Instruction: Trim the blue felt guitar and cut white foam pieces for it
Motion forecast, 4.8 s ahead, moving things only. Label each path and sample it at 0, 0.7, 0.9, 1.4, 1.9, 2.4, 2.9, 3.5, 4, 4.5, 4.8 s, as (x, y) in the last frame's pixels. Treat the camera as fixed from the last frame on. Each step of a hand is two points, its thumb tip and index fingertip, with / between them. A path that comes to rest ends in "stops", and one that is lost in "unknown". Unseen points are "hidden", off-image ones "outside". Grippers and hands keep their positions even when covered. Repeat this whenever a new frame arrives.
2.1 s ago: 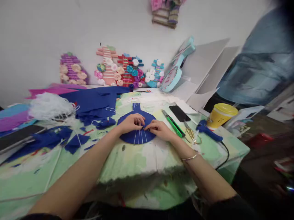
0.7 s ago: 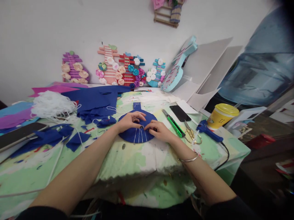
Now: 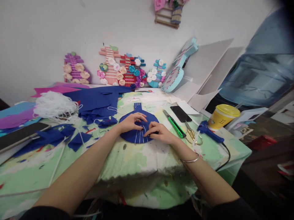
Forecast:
blue felt guitar with white strings: (138, 127) (138, 127) (138, 127) (138, 127) (139, 126) (141, 124) (149, 109) (150, 107) (149, 105) (140, 99) (138, 98)
left hand: (144, 129)/(147, 122) (144, 123)/(145, 120) (144, 123)/(145, 121) (145, 128)/(150, 119) (130, 114)/(128, 110) (130, 111)/(127, 107) (138, 113)/(140, 111) (144, 119)/(146, 116) (146, 119)/(148, 116) (140, 114)/(141, 108) (138, 112)/(139, 107)
right hand: (149, 135)/(144, 137) (148, 131)/(143, 130) (149, 130)/(144, 130) (149, 130)/(144, 130) (159, 122)/(157, 118) (159, 122)/(161, 113) (165, 117)/(170, 111) (161, 116)/(168, 108) (154, 121)/(171, 108) (169, 115)/(176, 106) (188, 126)/(184, 124)

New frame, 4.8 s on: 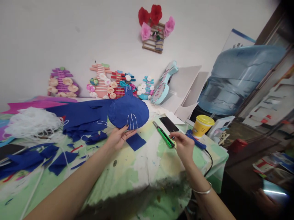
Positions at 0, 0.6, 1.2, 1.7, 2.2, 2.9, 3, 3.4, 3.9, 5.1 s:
blue felt guitar with white strings: (129, 112) (128, 113) (128, 113) (127, 111) (127, 112) (131, 109) (132, 110) (135, 113) stops
gold-handled scissors: (179, 143) (179, 143) (179, 143) (178, 143) (179, 141) (152, 124) (147, 126) (148, 128) (146, 128) (151, 127)
right hand: (174, 137)/(171, 135) (185, 141)/(184, 139) (190, 135)/(186, 132) (179, 142)/(182, 145) (177, 139)/(183, 143) (151, 128)/(154, 127) (145, 131)/(150, 129) (143, 133)/(152, 129) (142, 134)/(151, 129) (145, 133)/(154, 131)

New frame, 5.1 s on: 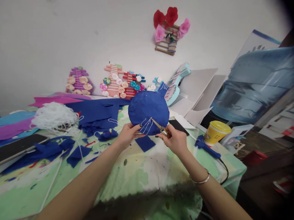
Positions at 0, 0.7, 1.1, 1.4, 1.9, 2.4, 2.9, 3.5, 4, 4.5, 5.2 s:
right hand: (156, 135)/(165, 134) (157, 135)/(167, 133) (157, 136)/(167, 134) (159, 133)/(168, 133) (159, 133)/(169, 131) (161, 132)/(169, 133) (163, 131)/(170, 133) (164, 129)/(170, 133) (162, 136)/(168, 134) stops

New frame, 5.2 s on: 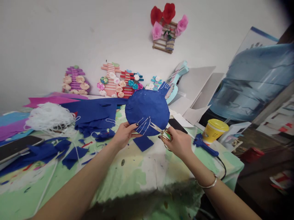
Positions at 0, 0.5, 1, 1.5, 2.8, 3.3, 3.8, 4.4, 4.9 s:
blue felt guitar with white strings: (147, 112) (148, 112) (148, 112) (146, 109) (146, 111) (147, 111) (147, 112) (140, 108) (135, 101)
gold-handled scissors: (162, 132) (161, 133) (162, 132) (159, 123) (155, 123) (153, 122) (157, 121) (169, 132) (173, 134)
left hand: (139, 124)/(140, 124) (138, 123)/(140, 124) (139, 124)/(140, 124) (141, 125)/(142, 124) (142, 126)/(143, 125) (143, 127)/(145, 126) (143, 127)/(144, 125) (137, 123)/(138, 121) (133, 121)/(131, 120)
right hand: (161, 136)/(168, 134) (160, 137)/(167, 135) (162, 135)/(168, 137) (153, 128)/(160, 129) (153, 129)/(157, 128) (152, 129)/(155, 128) (154, 129)/(157, 126) (160, 138)/(167, 137) (164, 138)/(172, 138)

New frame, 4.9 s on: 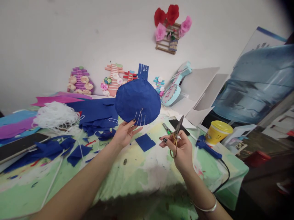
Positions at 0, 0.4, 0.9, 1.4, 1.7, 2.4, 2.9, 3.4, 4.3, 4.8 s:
blue felt guitar with white strings: (138, 101) (149, 105) (152, 106) (143, 103) (132, 98) (139, 100) (139, 99) (146, 107) (146, 119) (148, 129)
gold-handled scissors: (175, 134) (164, 119) (156, 118) (181, 120) (189, 120) (189, 124) (187, 125) (182, 123) (172, 130) (166, 130)
left hand: (136, 121)/(134, 120) (142, 126)/(141, 125) (144, 127)/(145, 125) (139, 123)/(138, 123) (131, 118)/(129, 118) (133, 120)/(131, 120) (133, 120)/(131, 120) (135, 122)/(134, 121) (132, 123)/(131, 123) (144, 127)/(142, 121)
right hand: (166, 138)/(174, 138) (160, 123)/(166, 121) (160, 121)/(161, 119) (173, 119)/(182, 120) (176, 122)/(187, 124) (178, 132)/(184, 127) (181, 131)/(178, 123) (174, 125)/(179, 124) (168, 135)/(168, 129) (156, 135)/(165, 130)

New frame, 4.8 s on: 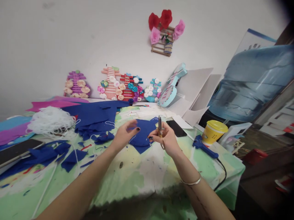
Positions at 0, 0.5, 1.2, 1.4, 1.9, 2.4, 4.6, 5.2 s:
blue felt guitar with white strings: (142, 131) (142, 131) (142, 131) (142, 131) (142, 131) (142, 131) hidden (138, 125)
gold-handled scissors: (160, 132) (153, 138) (153, 137) (146, 142) (157, 133) (169, 125) hidden (164, 116)
left hand: (139, 130)/(138, 123) (147, 144)/(146, 145) (142, 143)/(144, 139) (148, 148)/(147, 149) (130, 125)/(129, 125) (99, 133)/(101, 131) (140, 146)/(139, 150) (125, 116)/(124, 114)
right hand: (150, 137)/(160, 132) (145, 144)/(155, 136) (150, 144)/(158, 137) (148, 147)/(153, 140) (156, 143)/(163, 136) (164, 130)/(171, 129) unknown

